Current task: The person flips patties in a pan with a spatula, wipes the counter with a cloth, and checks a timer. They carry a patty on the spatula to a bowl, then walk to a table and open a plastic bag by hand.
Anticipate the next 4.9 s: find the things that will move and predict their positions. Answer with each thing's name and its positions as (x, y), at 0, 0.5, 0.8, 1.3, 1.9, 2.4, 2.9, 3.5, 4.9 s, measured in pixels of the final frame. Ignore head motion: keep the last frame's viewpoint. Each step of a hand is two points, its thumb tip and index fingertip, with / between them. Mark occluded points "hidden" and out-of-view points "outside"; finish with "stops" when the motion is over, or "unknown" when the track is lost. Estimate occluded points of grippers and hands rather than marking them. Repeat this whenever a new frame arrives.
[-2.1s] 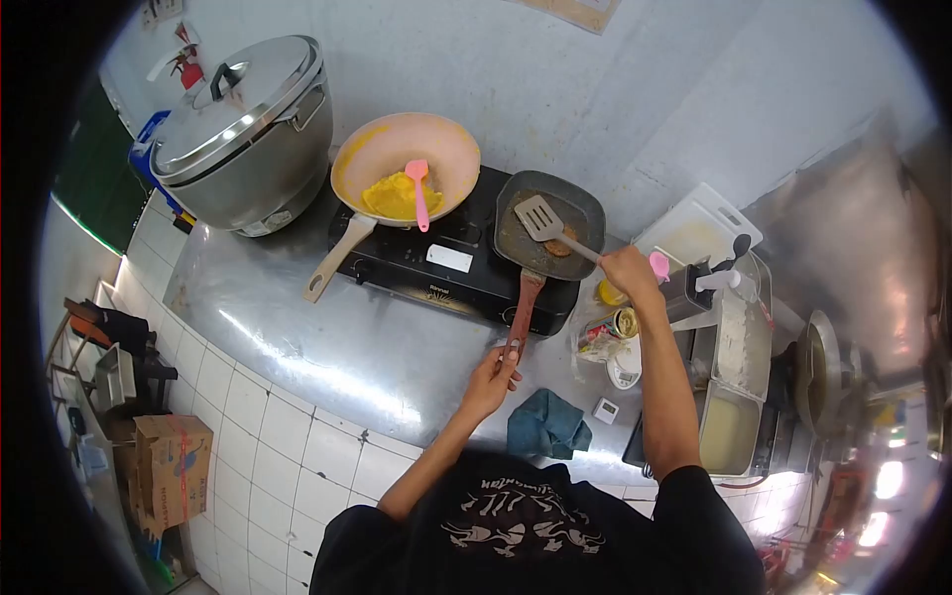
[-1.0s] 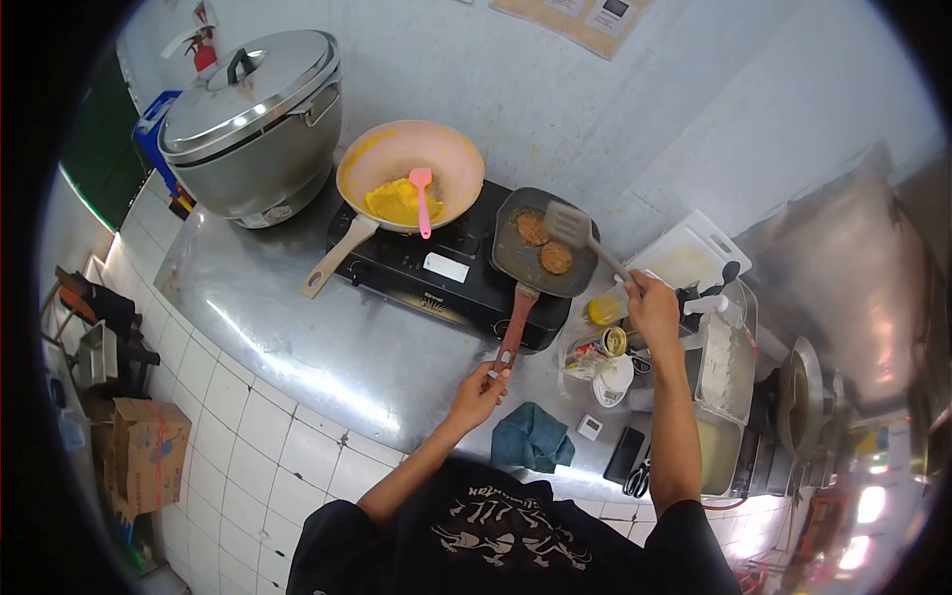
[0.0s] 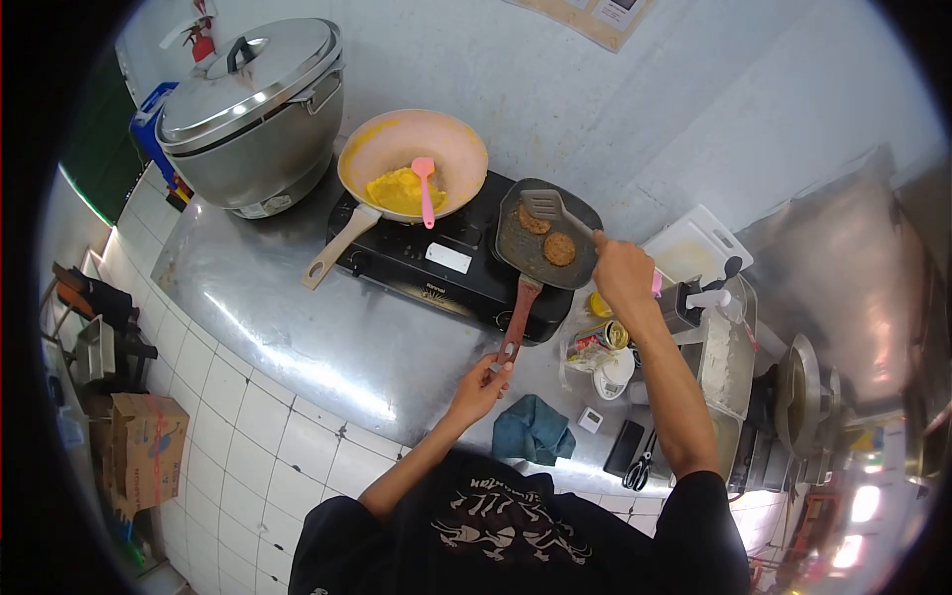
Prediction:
grey slotted spatula: (568, 217) (571, 217) (600, 251) (601, 250) (609, 260) (579, 279) (568, 249) (618, 258) (631, 275)
left hand: (509, 362)/(508, 355) (510, 360)/(507, 354) (509, 358)/(508, 363) (509, 358)/(508, 363) (508, 359)/(507, 361) (508, 361)/(506, 362) (505, 358)/(505, 363) (458, 347)/(457, 349) (393, 457)/(385, 458)
right hand: (607, 249)/(603, 236) (603, 249)/(601, 237) (637, 288)/(633, 272) (637, 289)/(633, 270) (646, 295)/(643, 277) (609, 301)/(603, 296) (601, 259)/(595, 253) (634, 299)/(637, 293) (651, 324)/(646, 303)

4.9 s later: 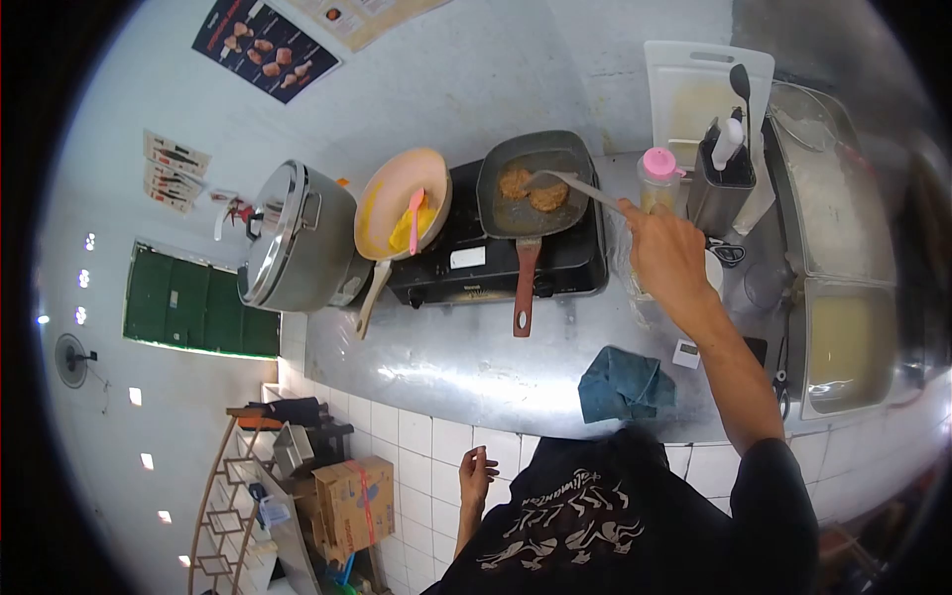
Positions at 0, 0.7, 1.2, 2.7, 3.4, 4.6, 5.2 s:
grey slotted spatula: (577, 184) (568, 191) (543, 183) (526, 163) (507, 198) (531, 196) (524, 178)
round brown patty: (515, 181) (515, 181) (515, 181) (515, 181) (503, 225) (473, 180) (499, 180)
round brown patty: (547, 195) (540, 198) (535, 196) (535, 196) (519, 204) (513, 209) (531, 192)
left hand: (482, 443)/(486, 446) (483, 410)/(486, 407) (513, 334)/(533, 334) (530, 328)/(542, 323) (525, 331)/(537, 327) stops
right hand: (643, 224)/(626, 201) (622, 221)/(616, 204) (591, 213)/(589, 194) (556, 184)/(559, 170) (558, 223)/(555, 203) (579, 220)/(578, 201) (567, 201)/(567, 186)

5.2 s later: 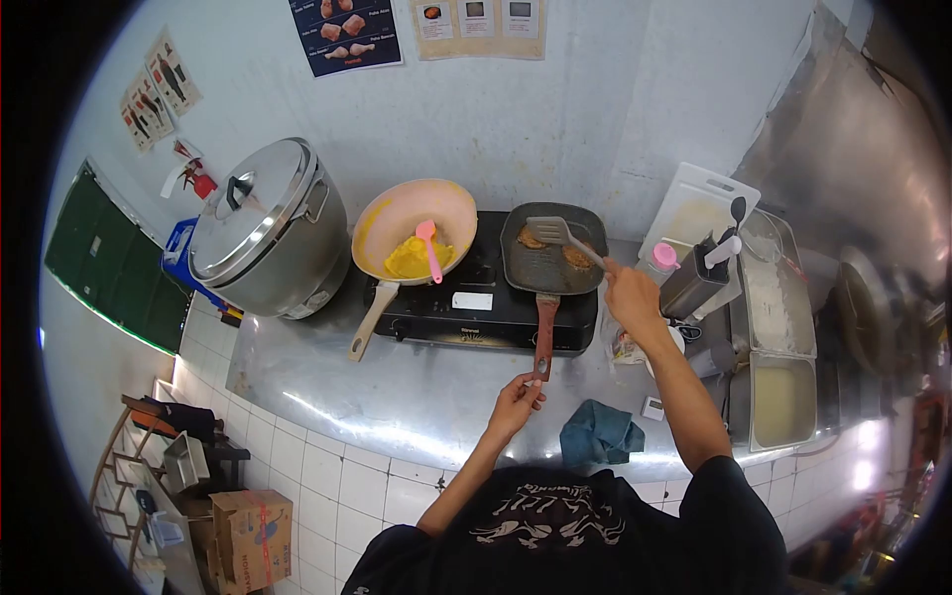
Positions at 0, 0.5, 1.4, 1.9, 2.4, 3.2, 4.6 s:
grey slotted spatula: (576, 242) (610, 262) (571, 257) (598, 273) (582, 268) (576, 241) (582, 235)
round brown patty: (579, 256) (574, 257) (546, 273) (544, 269) (550, 264) (544, 272) (544, 272)
right hand: (611, 270)/(608, 258) (643, 291)/(640, 281) (611, 285)/(607, 266) (635, 303)/(634, 286) (621, 300)/(620, 281) (604, 267)/(602, 253) (614, 269)/(613, 254)

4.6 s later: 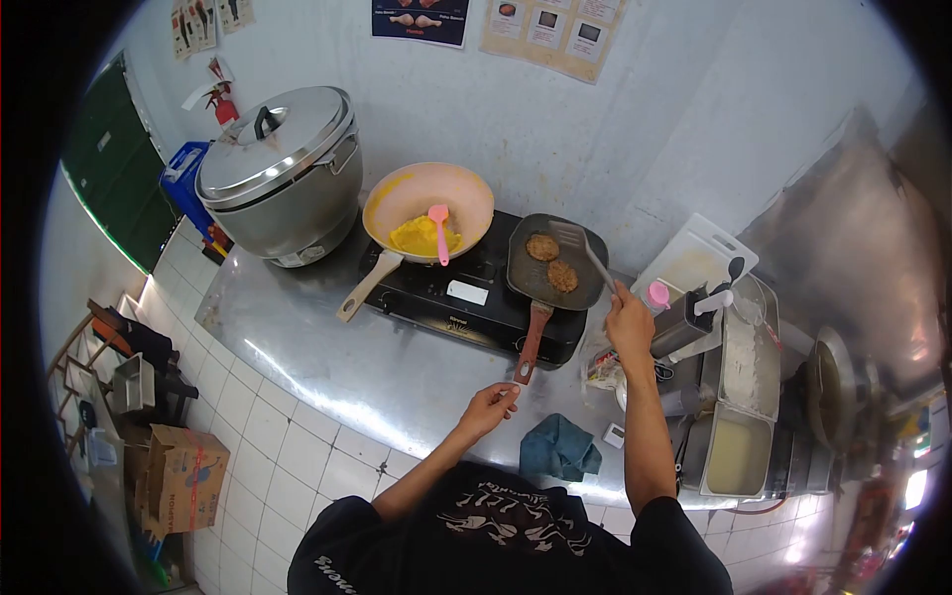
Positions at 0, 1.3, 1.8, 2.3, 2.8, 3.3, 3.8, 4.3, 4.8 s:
grey slotted spatula: (592, 256) (609, 277) (573, 273) (599, 293) (570, 244) (593, 253) (576, 290) (621, 269) (608, 282)
right hand: (614, 294)/(615, 280) (633, 317)/(634, 304) (600, 311)/(601, 298) (627, 334)/(626, 320) (591, 267)/(589, 251) (618, 279)/(615, 262) (614, 324)/(613, 308) (651, 306)/(654, 291) (634, 312)/(635, 312)

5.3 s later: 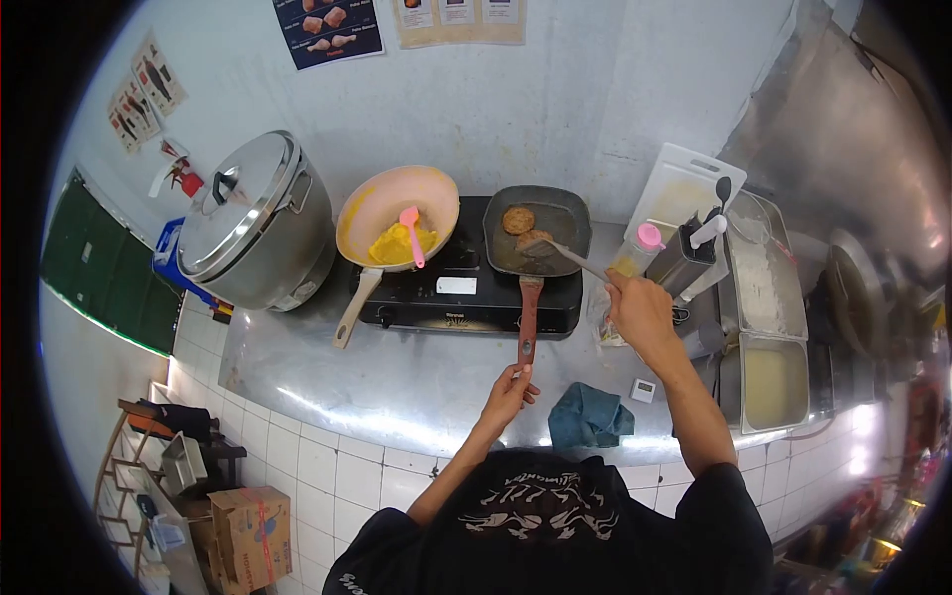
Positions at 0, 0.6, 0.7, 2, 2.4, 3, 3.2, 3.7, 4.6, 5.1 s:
grey slotted spatula: (571, 256) (546, 254) (553, 249) (562, 247) (559, 245) (561, 245) (584, 259) (592, 233) (573, 417) (541, 403)
left hand: (529, 362)/(531, 365) (522, 364)/(524, 365) (522, 364)/(524, 366) (536, 371)/(538, 366) (526, 360)/(542, 364) (532, 365)/(543, 367) (532, 365)/(542, 366) (527, 364)/(539, 365) (528, 427)/(529, 442) (543, 454)/(535, 471)
right hand: (612, 286)/(612, 273) (584, 281)/(585, 268) (589, 280)/(589, 267) (592, 256)/(592, 252) (589, 243)/(592, 247) (594, 251)/(598, 253) (611, 270)/(614, 269) (622, 266)/(627, 259) (608, 456)/(611, 455) (565, 441)/(567, 425)

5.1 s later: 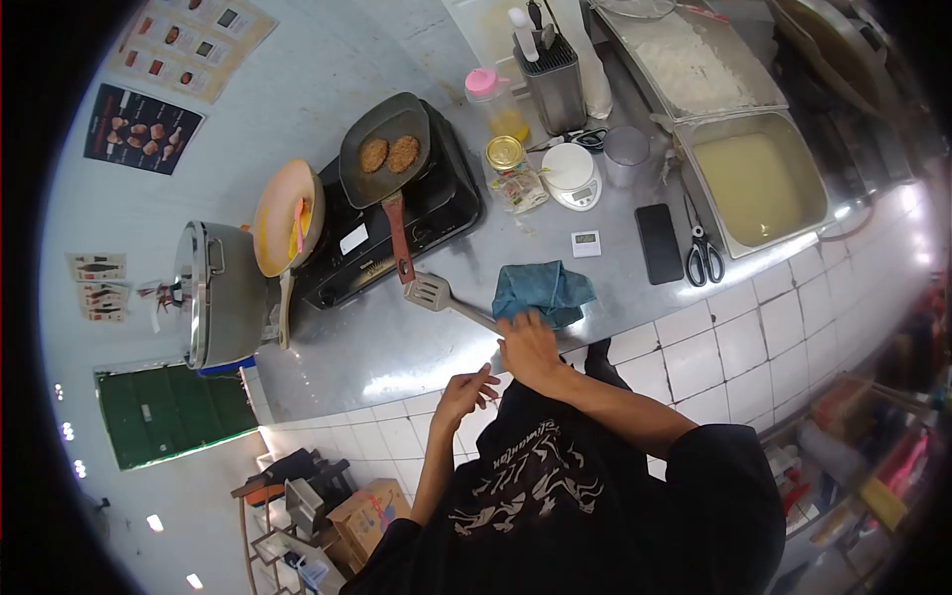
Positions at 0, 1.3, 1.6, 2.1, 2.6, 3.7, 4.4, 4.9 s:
grey slotted spatula: (464, 309) (450, 311) stops
teal cloth: (541, 293) (543, 301) (554, 302) (561, 337) (563, 372) (532, 366) (542, 318) (561, 314)
left hand: (488, 361)/(496, 380) (476, 351)/(447, 344) (463, 357)/(439, 343) (533, 323)/(545, 311) (525, 358)/(549, 365) (500, 355)/(526, 361) (533, 324)/(501, 310) (479, 427)/(479, 419)
right hand: (507, 338)/(503, 320) (566, 320)/(555, 290) (557, 329)/(560, 293) (522, 394)/(528, 356) (529, 384)/(549, 361) (517, 430)/(517, 416) (645, 435)/(656, 426) (643, 442)/(643, 439)

